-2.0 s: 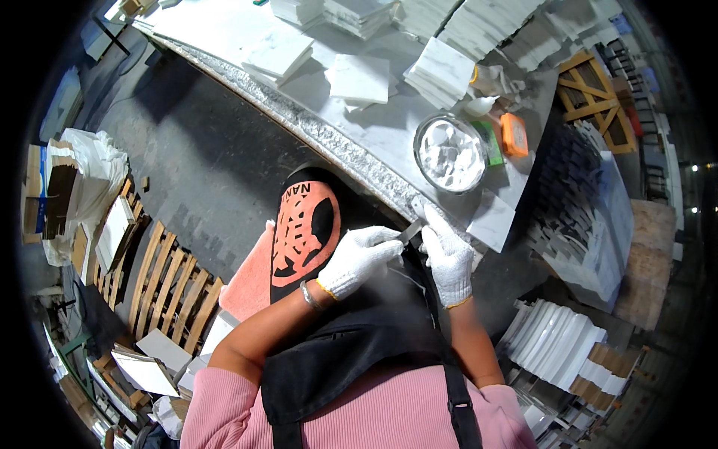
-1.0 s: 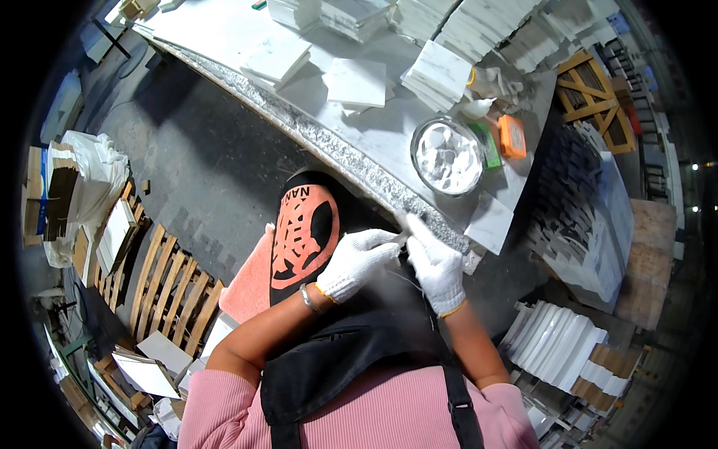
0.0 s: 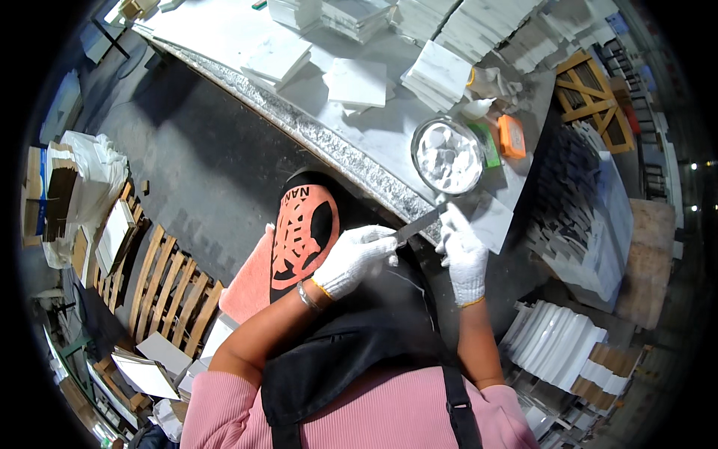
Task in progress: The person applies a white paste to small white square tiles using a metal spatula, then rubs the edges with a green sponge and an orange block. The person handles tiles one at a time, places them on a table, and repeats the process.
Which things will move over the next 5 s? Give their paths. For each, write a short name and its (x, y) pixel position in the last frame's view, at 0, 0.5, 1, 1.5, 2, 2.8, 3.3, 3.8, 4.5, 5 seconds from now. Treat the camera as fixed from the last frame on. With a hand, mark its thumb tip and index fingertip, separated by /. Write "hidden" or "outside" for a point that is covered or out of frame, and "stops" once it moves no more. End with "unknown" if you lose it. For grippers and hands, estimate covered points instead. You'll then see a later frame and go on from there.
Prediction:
dark flat metal blade: (420, 223) (409, 227) (404, 210) hidden hidden (411, 243) (416, 233) (415, 239) (408, 257) (401, 254)
silver metal spatula: hidden hidden (436, 199) hidden hidden hidden (399, 233) (430, 217) (418, 226) (401, 236)
left hand: (395, 243)/(399, 241) (389, 250)/(389, 251) (388, 227)/(393, 223) (397, 245)/(410, 248) (402, 250)/(405, 242) (399, 259)/(402, 252) (399, 259)/(401, 254) (401, 259)/(403, 252) (396, 274)/(413, 253) (395, 265)/(404, 247)
right hand: (445, 231)/(449, 208) (402, 244)/(398, 223) (435, 222)/(452, 191) (431, 231)/(425, 223) (434, 237)/(430, 215) (421, 246)/(422, 228) (415, 251)/(417, 232) (439, 242)/(441, 224) (428, 248)/(427, 231) (411, 260)/(414, 241)

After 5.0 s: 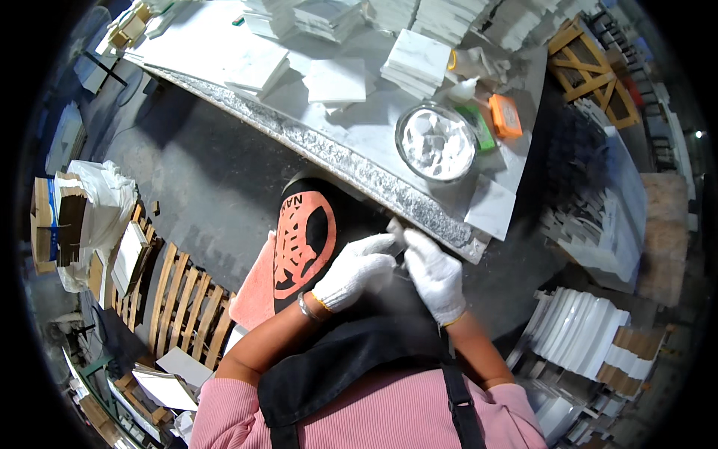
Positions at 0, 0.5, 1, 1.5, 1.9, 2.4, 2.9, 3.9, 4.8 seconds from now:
dark flat metal blade: (398, 248) (379, 190) (359, 133) stops
silver metal spatula: (396, 230) hidden hidden hidden hidden (497, 193) (489, 217) hidden (522, 247)
white square marble tile: (490, 208) (490, 208) (490, 208) (490, 208) (490, 208) (485, 210) (486, 210) (496, 241) (472, 250)
left hand: (391, 259)/(402, 241) (353, 233)/(365, 227) (322, 226)/(336, 227) (398, 243)/(401, 265) (462, 252)/(465, 223) (464, 237)/(486, 190) (465, 240)/(488, 190) (482, 270)/(501, 209) (454, 252)/(458, 241)
right hand: (409, 254)/(410, 234) (396, 201)/(393, 178) (367, 163)/(371, 137) (408, 246)/(389, 230) (531, 248)/(518, 238) (506, 215)/(505, 202) (499, 232)/(494, 219) (518, 229)/(516, 218) (504, 251)/(501, 239)

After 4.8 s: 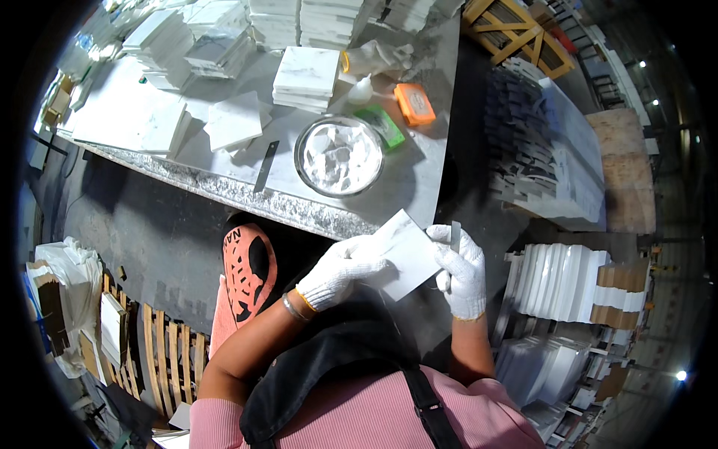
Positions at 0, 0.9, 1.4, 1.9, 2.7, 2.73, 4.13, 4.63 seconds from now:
silver metal spatula: (455, 237) (436, 259) (418, 232) (404, 211) (382, 181) (376, 177) (370, 180) (370, 180)
white square marble tile: (401, 255) (387, 257) (383, 265) (369, 252) (338, 257) (335, 256) (366, 250) (418, 209)
green sponge block: (380, 127) (380, 127) (380, 127) (380, 127) (380, 127) (380, 127) (411, 160) (456, 214)
left hand: (381, 261)/(388, 246) (373, 252)/(381, 238) (371, 253)/(387, 242) (364, 234)/(375, 228) (332, 243)/(343, 230) (330, 243)/(341, 232) (357, 247)/(369, 239) (418, 210)/(397, 168)
right hand: (436, 246)/(431, 234) (424, 274)/(414, 254) (418, 239)/(413, 213) (412, 294)/(403, 271) (401, 192)/(397, 176) (395, 188)/(391, 173) (403, 177)/(422, 164) (466, 213)/(460, 199)

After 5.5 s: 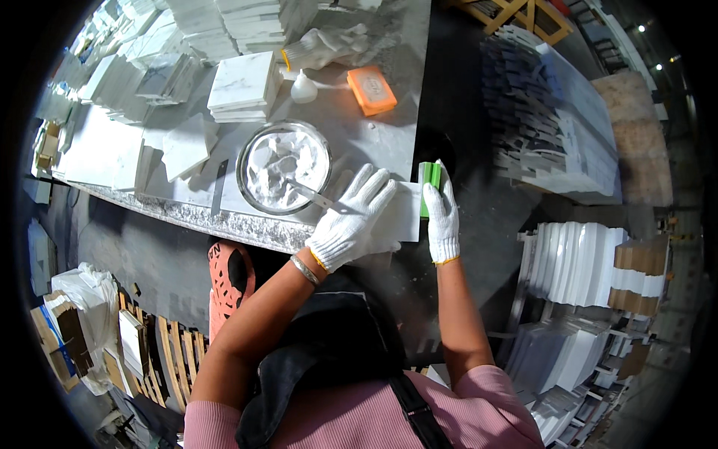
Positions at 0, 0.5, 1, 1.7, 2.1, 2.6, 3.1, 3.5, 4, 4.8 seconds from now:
green sponge block: (430, 189) (432, 192) (431, 187) (419, 241) (424, 206) (427, 204) (427, 184) (427, 184) (453, 216) (370, 140)
left hand: (390, 243)/(392, 184) (392, 243)/(395, 185) (391, 243)/(394, 185) (385, 236)/(386, 182) (390, 236)/(393, 181) (389, 234)/(394, 181) (392, 237)/(392, 181) (391, 237)/(392, 182) (424, 237)/(424, 192) (382, 284)/(389, 266)
right hand: (429, 188)/(439, 167) (427, 193)/(442, 168) (423, 190)/(442, 161) (410, 256)/(433, 220) (416, 215)/(435, 187) (418, 213)/(438, 182) (422, 189)/(440, 163) (419, 187)/(438, 160) (461, 212)/(446, 197) (398, 143)/(402, 118)

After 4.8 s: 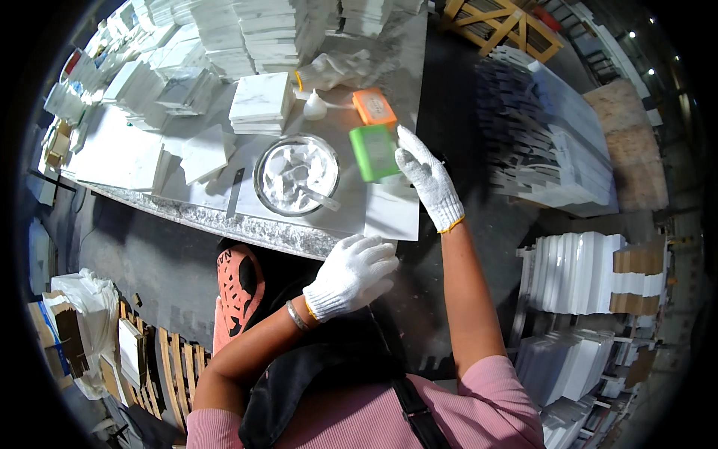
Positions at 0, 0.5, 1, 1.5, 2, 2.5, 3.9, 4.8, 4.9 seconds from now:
white square marble tile: (392, 212) (392, 212) (391, 256) (382, 264) (382, 269) (383, 276) (383, 260) (223, 265) (213, 272)
green sponge block: (375, 153) (346, 134) stops
left hand: (387, 285)/(393, 266) (381, 272)/(385, 240) (380, 256)/(388, 241) (371, 265)/(381, 255) (371, 265)/(380, 255) (370, 271)/(381, 261) (371, 262)/(378, 250) (252, 264)/(263, 248) (246, 270)/(256, 255)
right hand: (399, 155)/(403, 134) (403, 214)/(412, 213) (416, 257)/(416, 243) (424, 243)/(413, 233) (423, 289)/(419, 259) (425, 255)/(422, 216) (413, 264)/(402, 248) (338, 252)/(324, 217) (315, 246)/(292, 212)

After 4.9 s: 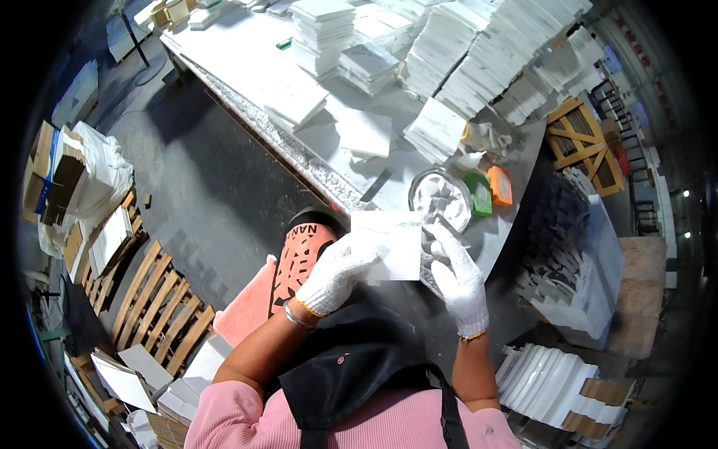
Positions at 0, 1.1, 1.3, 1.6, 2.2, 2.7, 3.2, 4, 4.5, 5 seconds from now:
white square marble tile: (386, 246) (388, 268) (386, 271) (393, 271) (406, 287) (400, 277) (401, 295) (410, 276) (409, 272) (431, 259)
left hand: (374, 256)/(383, 247) (373, 268)/(385, 258) (368, 250)/(383, 246) (383, 269)/(387, 249) (398, 288)/(402, 263) (388, 277)/(397, 263) (398, 294)/(406, 280) (362, 241)/(403, 260) (372, 249)/(401, 263) (395, 290)/(408, 258)
right hand: (439, 267)/(438, 232) (435, 259)/(426, 243) (425, 269)/(416, 265) (412, 295)/(407, 286) (457, 261)/(438, 261) (432, 280)/(424, 276) (449, 254)/(434, 256) (438, 276)/(430, 268) (437, 276)/(431, 269) (447, 278)/(443, 262)

